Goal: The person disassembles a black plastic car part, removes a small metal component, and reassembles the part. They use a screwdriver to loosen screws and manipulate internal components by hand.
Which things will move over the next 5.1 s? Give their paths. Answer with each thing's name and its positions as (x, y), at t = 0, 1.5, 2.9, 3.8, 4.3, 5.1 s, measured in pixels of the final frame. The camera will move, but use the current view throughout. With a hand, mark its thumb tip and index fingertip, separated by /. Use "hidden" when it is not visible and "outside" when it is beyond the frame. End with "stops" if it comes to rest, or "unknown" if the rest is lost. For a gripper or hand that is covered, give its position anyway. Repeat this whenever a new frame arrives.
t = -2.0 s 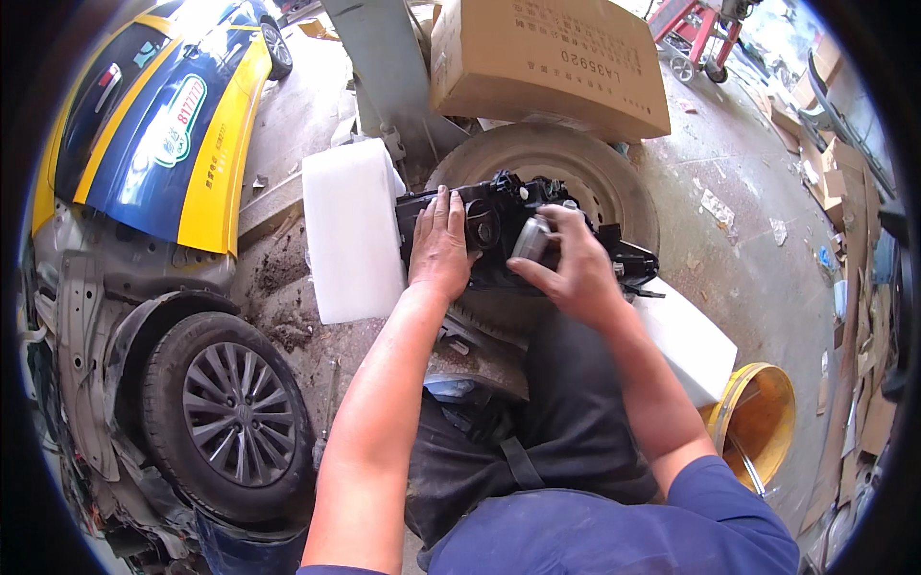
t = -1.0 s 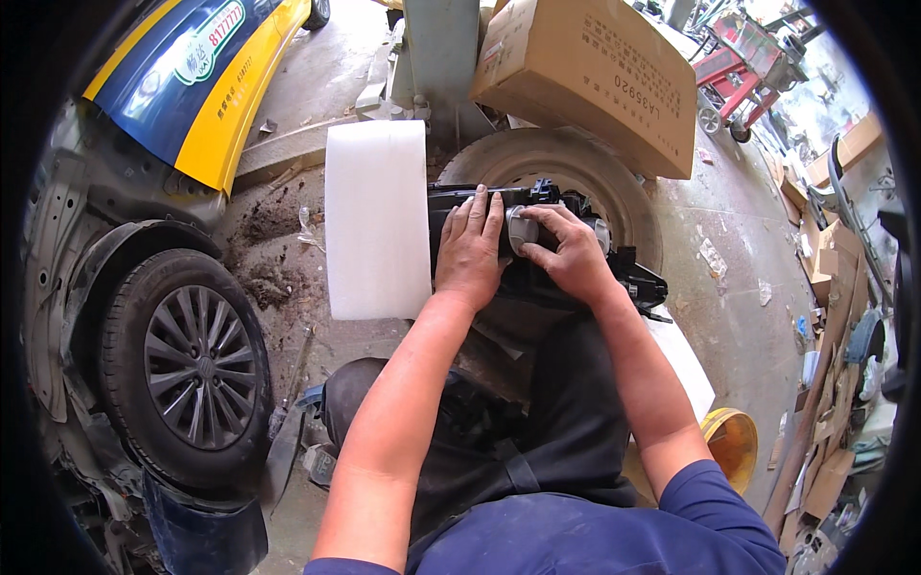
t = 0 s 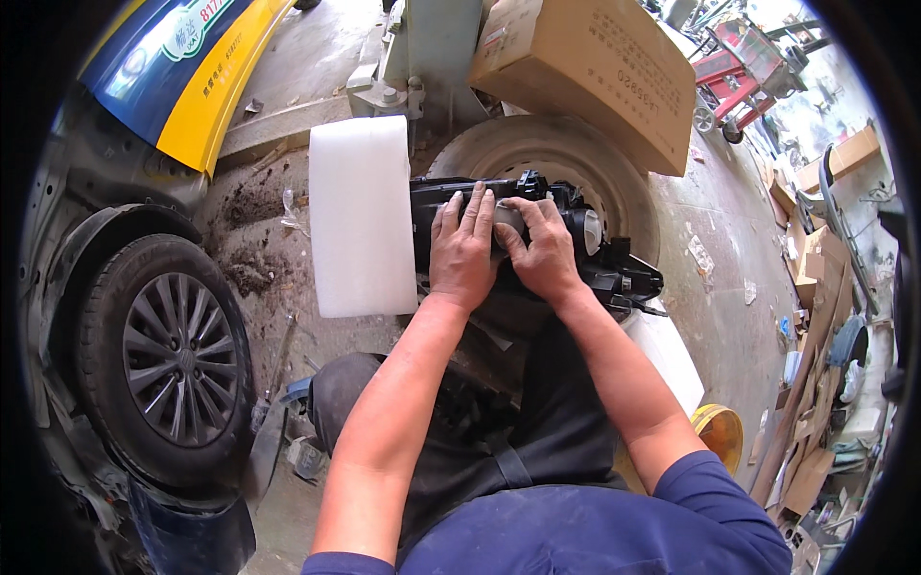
left hand: (493, 239)/(489, 191) (491, 250)/(489, 194) (575, 258)/(590, 215) (573, 258)/(585, 223) (521, 256)/(521, 164) (515, 259)/(522, 177)
right hand: (500, 226)/(510, 202) (583, 212)/(588, 223) (587, 257)/(588, 233) (580, 248)/(582, 220) (586, 247)/(579, 207) (588, 251)/(588, 223)

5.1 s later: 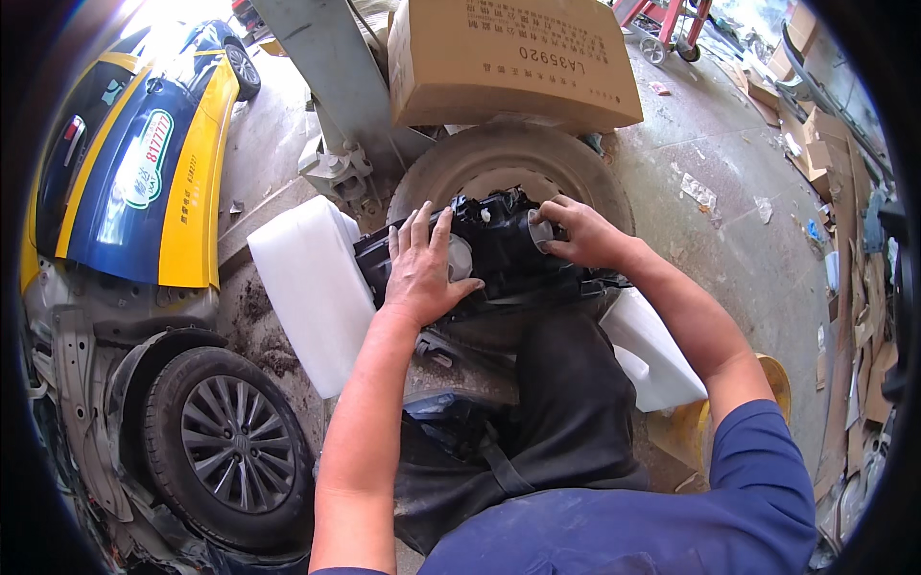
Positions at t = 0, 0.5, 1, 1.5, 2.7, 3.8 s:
round grey dust cap: (456, 259) (456, 259) (423, 250) (422, 220) (436, 253) (436, 253)
round grey dust cap: (541, 230) (591, 195) (648, 259) (631, 282) (649, 314) (543, 372)
worn black headlight assembly: (453, 424) (453, 424) (453, 424) (453, 424) (421, 433) (439, 392)
white foam block: (311, 292) (311, 292) (332, 249) (334, 225) (323, 285) (323, 285)
left hand: (474, 282)/(447, 207) (460, 278)/(437, 210) (421, 273)/(410, 206) (424, 242)/(402, 185) (482, 427)/(484, 421) (381, 364)/(368, 357)
right hand: (548, 247)/(536, 219) (600, 208)/(596, 175) (659, 270)/(654, 245) (648, 293)/(640, 270) (662, 323)/(657, 300) (558, 395)/(555, 344)

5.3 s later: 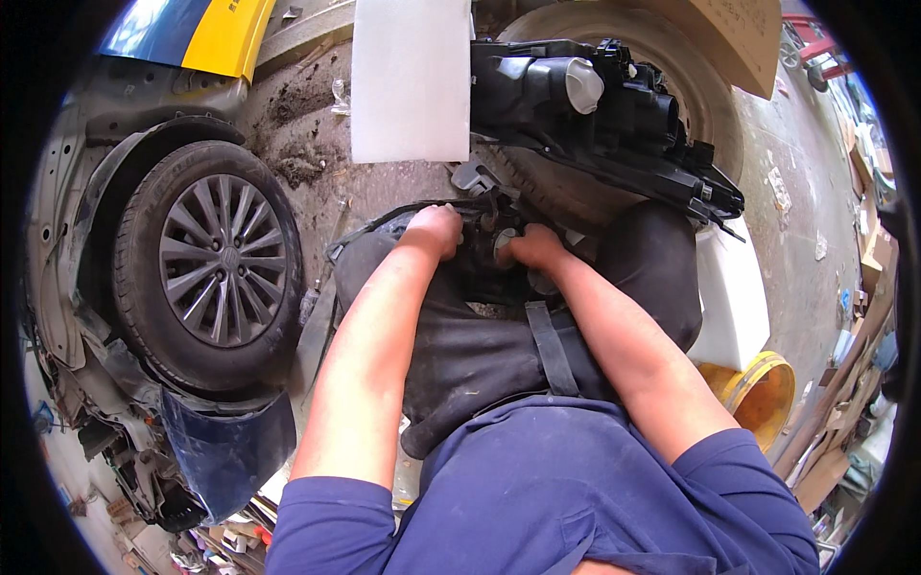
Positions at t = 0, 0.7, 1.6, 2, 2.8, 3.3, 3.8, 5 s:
dusty grey round cap: (505, 247) (507, 243) hidden hidden hidden hidden (533, 279) (533, 279)
left hand: (446, 243)/(445, 225) (441, 241)/(444, 213) (429, 236)/(439, 210) (428, 229)/(435, 212) (435, 230)/(444, 205) stops
right hand: (500, 259)/(521, 243) (504, 257)/(521, 232) (506, 268)/(498, 258) (487, 241)/(495, 232) (498, 254)/(500, 246) (489, 247)/(491, 233) (498, 244)/(495, 234) (482, 242)/(492, 240)

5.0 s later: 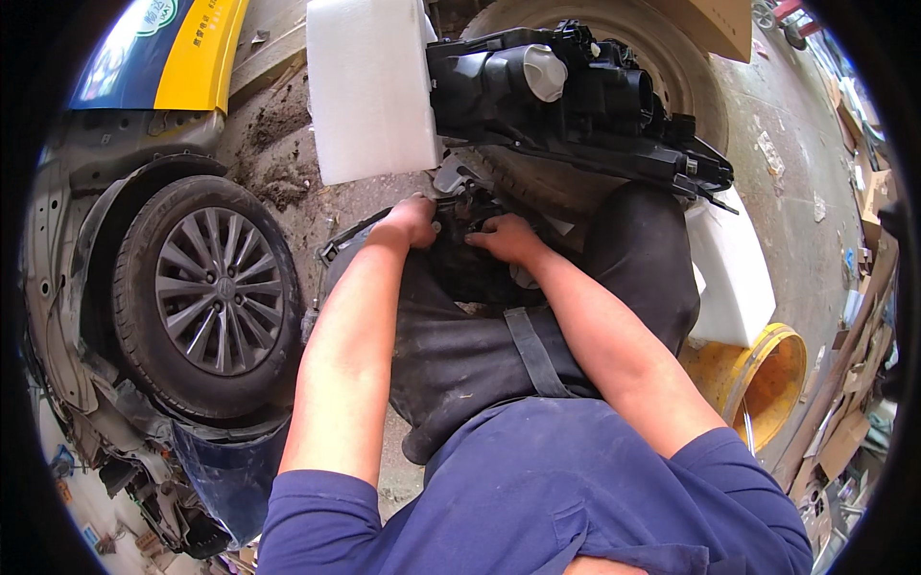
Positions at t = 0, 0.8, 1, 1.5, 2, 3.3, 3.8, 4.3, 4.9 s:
left hand: (425, 232)/(428, 215) (426, 231)/(428, 217) (426, 232)/(429, 217) (423, 232)/(427, 218) (421, 232)/(424, 220) (421, 238)/(425, 216) (428, 231)/(429, 211) (458, 245)/(444, 241) (441, 257)/(442, 246)
right hand: (470, 244)/(480, 240) (475, 249)/(472, 237) (481, 249)/(480, 241) (482, 229)/(489, 226) (479, 230)/(474, 227) (484, 229)/(483, 237) (485, 246)/(483, 253) (459, 277)/(453, 268) (461, 234)/(463, 246)

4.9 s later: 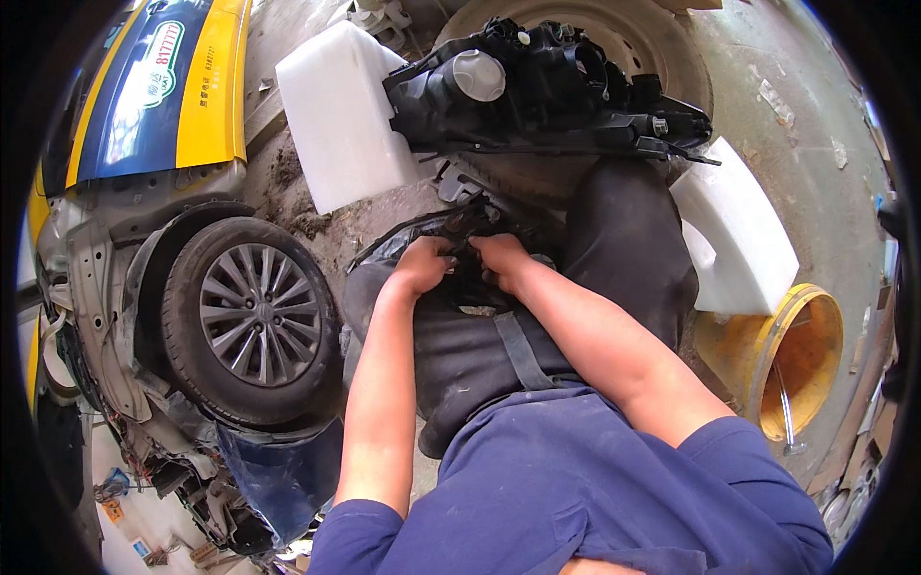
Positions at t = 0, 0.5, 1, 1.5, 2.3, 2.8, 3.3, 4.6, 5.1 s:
left hand: (451, 262)/(452, 252) (460, 250)/(466, 251) (457, 246)/(460, 228) (463, 238)/(451, 230) (448, 260)/(448, 241) (451, 254)/(449, 234) (451, 252)/(450, 232) (439, 221)/(448, 214) (467, 222)/(478, 218)
right hand: (465, 238)/(468, 249) (465, 228)/(471, 236) (469, 233)/(465, 236) (464, 253)/(468, 232) (461, 262)/(458, 247) (465, 260)/(464, 248) (462, 257)/(463, 249) (461, 240)/(463, 242) (466, 244)/(469, 252)

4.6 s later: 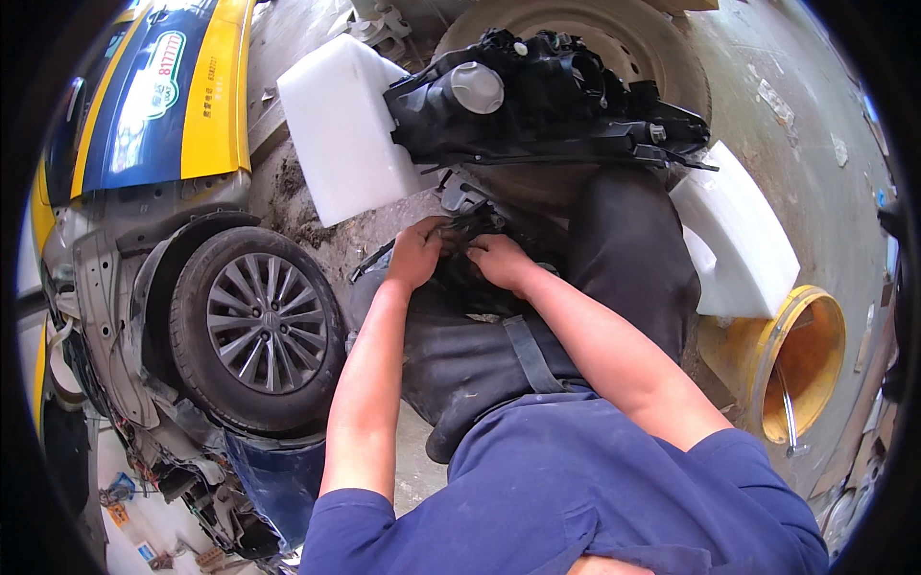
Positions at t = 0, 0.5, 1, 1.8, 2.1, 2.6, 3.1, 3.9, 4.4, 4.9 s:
worn black headlight assembly: (458, 262) (467, 269) (472, 263) (479, 260) (472, 258) (468, 260) (469, 264) (467, 263) (464, 254) (459, 257)
left hand: (442, 231)/(451, 223) (470, 230)/(481, 226) (453, 217)/(456, 211) (454, 230)/(455, 222) (450, 234)/(450, 225) (454, 236)/(451, 225) (458, 236)/(455, 227) (458, 237)/(457, 228) (454, 235)/(452, 227) (449, 238)/(450, 229)
right hand: (464, 249)/(466, 251) (469, 253)/(473, 260) (470, 267)/(480, 264) (494, 225)/(499, 232) (496, 247)/(503, 235) (484, 254)/(499, 237) (485, 258)/(496, 247) (493, 250)/(493, 246) (486, 257)/(485, 251) (478, 255)/(478, 256)

